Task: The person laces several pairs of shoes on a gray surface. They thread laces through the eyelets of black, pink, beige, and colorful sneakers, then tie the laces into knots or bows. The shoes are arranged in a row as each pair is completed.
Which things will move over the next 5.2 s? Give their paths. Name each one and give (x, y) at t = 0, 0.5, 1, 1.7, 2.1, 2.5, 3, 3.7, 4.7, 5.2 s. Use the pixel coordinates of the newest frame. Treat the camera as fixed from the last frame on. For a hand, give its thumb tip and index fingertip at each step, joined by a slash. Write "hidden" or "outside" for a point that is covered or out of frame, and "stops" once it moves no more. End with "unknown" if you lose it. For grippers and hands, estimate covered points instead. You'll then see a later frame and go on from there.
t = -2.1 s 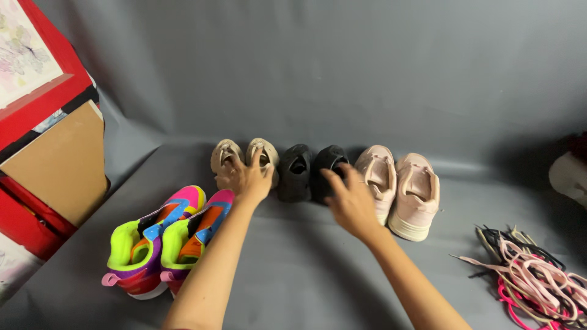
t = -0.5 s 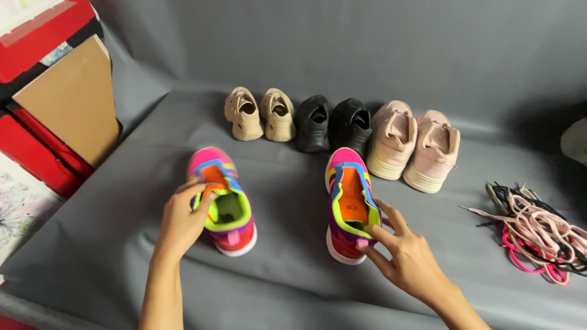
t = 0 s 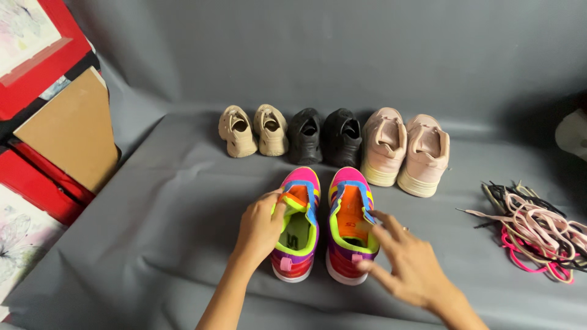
multicolored sneaker (left foot): (297, 223) (300, 208) stops
beige sneaker: (237, 131) (230, 125) (237, 129) (252, 133) stops
pale pink shoelace: (539, 225) (539, 225) (539, 225) (557, 219) (584, 167) (572, 135) (457, 162) (513, 122) (449, 136) (450, 135)
left hand: (281, 202)/(281, 190) (262, 142)/(250, 117) (243, 143)/(236, 136) (500, 191)/(514, 152) outside/(583, 153) (513, 139)/(508, 154) (458, 96)/(465, 112) (524, 131)/(515, 121) (451, 158)/(437, 126) (452, 163)/(435, 129)
right hand: (361, 263)/(372, 230) (380, 172)/(393, 145) (384, 170)/(395, 142) (546, 212)/(569, 213) outside outside (453, 180)/(444, 191) (543, 101)/(510, 103) (463, 126)/(461, 131) (448, 119)/(462, 116)

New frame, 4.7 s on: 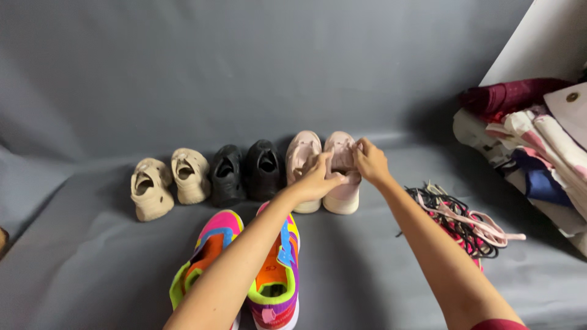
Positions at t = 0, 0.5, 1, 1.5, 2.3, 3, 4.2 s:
pale pink shoelace: (479, 226) (479, 226) (479, 226) (479, 226) (467, 215) (478, 210) (341, 153)
left hand: (345, 181)/(330, 151) (348, 185)/(331, 153) (345, 183)/(333, 152) (337, 179)/(329, 147) (412, 211)/(419, 179) (457, 202)/(435, 165) (327, 123)/(336, 133)
right hand: (355, 146)/(357, 150) (338, 143)/(351, 138) (341, 156)/(340, 141) (343, 158)/(340, 155) (450, 211)/(454, 202) (455, 187)/(462, 190) (363, 145)/(332, 159)

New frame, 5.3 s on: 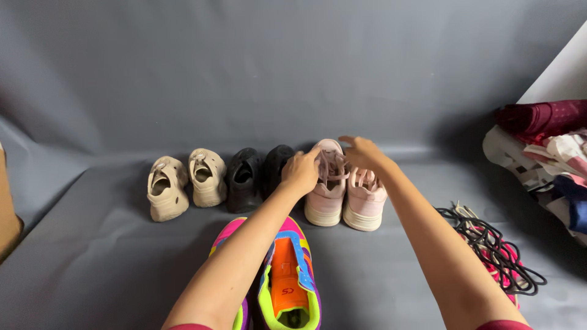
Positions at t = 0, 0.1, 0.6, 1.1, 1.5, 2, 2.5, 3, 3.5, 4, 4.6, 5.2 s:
black shoelace: (491, 248) (491, 248) (491, 248) (491, 248) (491, 248) (507, 244) (482, 189) (403, 196) (324, 108) (300, 134) (258, 127) (285, 132)
left hand: (317, 163)/(318, 147) (318, 159)/(318, 147) (327, 155)/(325, 153) (372, 146)/(374, 141) (497, 238)/(491, 218) (499, 242)/(477, 205) (469, 123)/(484, 146) (366, 112)/(371, 135) (284, 93)/(301, 97) (307, 128)/(308, 136) (222, 101)/(243, 110) (279, 123)/(292, 115)
right hand: (346, 151)/(338, 136) (351, 158)/(339, 148) (335, 150)/(336, 145) (401, 148)/(393, 141) (514, 220)/(504, 210) (510, 229)/(509, 219) (535, 185)/(477, 183) (461, 175)/(447, 178) (382, 130)/(374, 142) (308, 137)/(303, 132) (316, 152)/(311, 159) (287, 124)/(278, 123)

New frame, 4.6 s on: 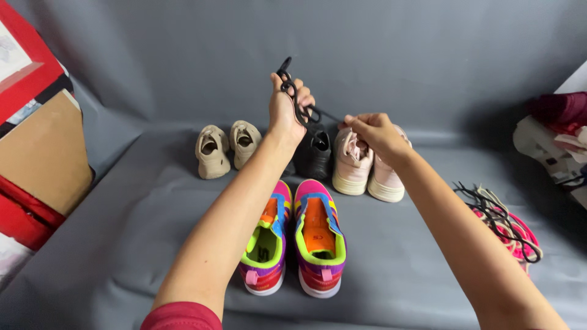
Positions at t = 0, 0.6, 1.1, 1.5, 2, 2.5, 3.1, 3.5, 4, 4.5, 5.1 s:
black shoelace: (298, 96) (319, 106) (320, 129) (315, 139) (318, 136) stops
black shoelace: (495, 218) (495, 218) (495, 218) (495, 218) (495, 218) (495, 218) (489, 214) (508, 211) (446, 178) (408, 143) (335, 93)
left hand: (271, 69)/(289, 78) (315, 95)/(328, 89) (314, 132)/(316, 123) (312, 139)/(305, 119) (318, 124)/(315, 123) (324, 132)/(323, 132) (490, 200)/(486, 186) (521, 203)/(506, 161) (452, 122)/(459, 136) (341, 67)/(333, 73) (290, 65)/(304, 75)
right hand: (351, 120)/(344, 128) (324, 96)/(314, 96) (324, 127)/(319, 122) (327, 137)/(326, 132) (318, 139)/(322, 132) (366, 119)/(362, 112) (511, 203)/(504, 194) (526, 196)/(523, 189) (466, 122)/(459, 115) (432, 146)/(423, 160) (400, 123)/(390, 135)

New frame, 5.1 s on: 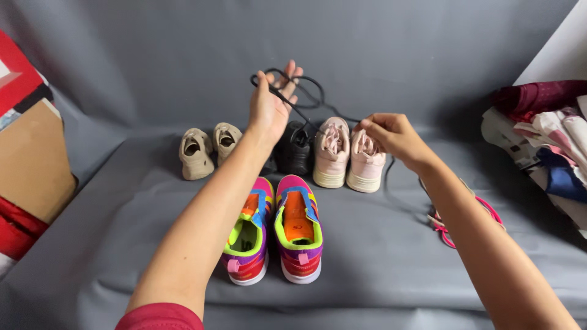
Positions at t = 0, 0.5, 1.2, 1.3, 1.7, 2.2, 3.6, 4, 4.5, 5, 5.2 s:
black shoelace: (307, 96) (339, 126) (286, 117) (284, 118) (243, 112) (242, 111) (252, 138) (262, 139) stops
beige shoelace: (440, 220) (440, 220) (440, 220) (440, 220) (440, 220) (440, 220) (440, 220) (440, 220) (440, 220) (461, 215) (466, 218)
left hand: (261, 71)/(274, 81) (332, 111)/(333, 131) (292, 119)/(288, 138) (283, 113)/(281, 135) (219, 98)/(244, 101) (226, 102)/(238, 102) (234, 131)/(241, 131) (239, 120)/(247, 118) (390, 143)/(393, 142) (441, 193)/(442, 189) (443, 193)/(444, 186)
right hand: (362, 120)/(355, 132) (341, 95)/(345, 105) (291, 117)/(292, 111) (285, 107)/(284, 105) (252, 112)/(253, 109) (234, 122)/(238, 116) (248, 141)/(247, 138) (271, 104)/(270, 121) (416, 127)/(412, 139) (470, 236)/(466, 229) (481, 231)/(476, 226)

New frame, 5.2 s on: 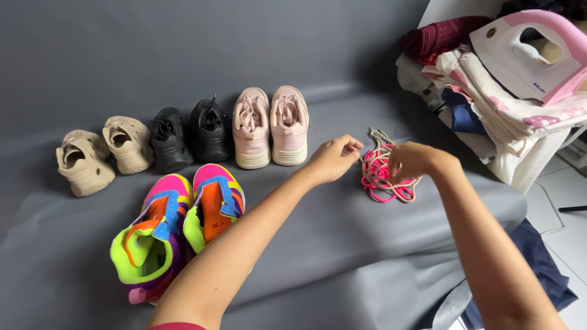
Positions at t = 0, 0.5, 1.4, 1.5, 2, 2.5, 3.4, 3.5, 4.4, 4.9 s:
beige shoelace: (385, 171) (350, 94) (292, 85) (298, 75) (296, 94) (281, 96) (111, 138) (98, 142) (87, 119) (69, 131)
left hand: (357, 154)/(358, 146) (324, 109)/(333, 123) (270, 106)/(283, 125) (253, 101)/(266, 116) (274, 68)/(269, 56) (247, 94)/(258, 104) (4, 114)/(25, 110) outside (22, 92)/(51, 118) outside
right hand: (398, 183)/(393, 179) (394, 41)/(387, 31) (288, 35)/(280, 27) (306, 33)/(304, 30) (282, 68)/(275, 76) (284, 78)/(292, 96) (84, 169)/(68, 146) (74, 164)/(72, 161) (23, 88)/(5, 94) (81, 116)/(65, 108)

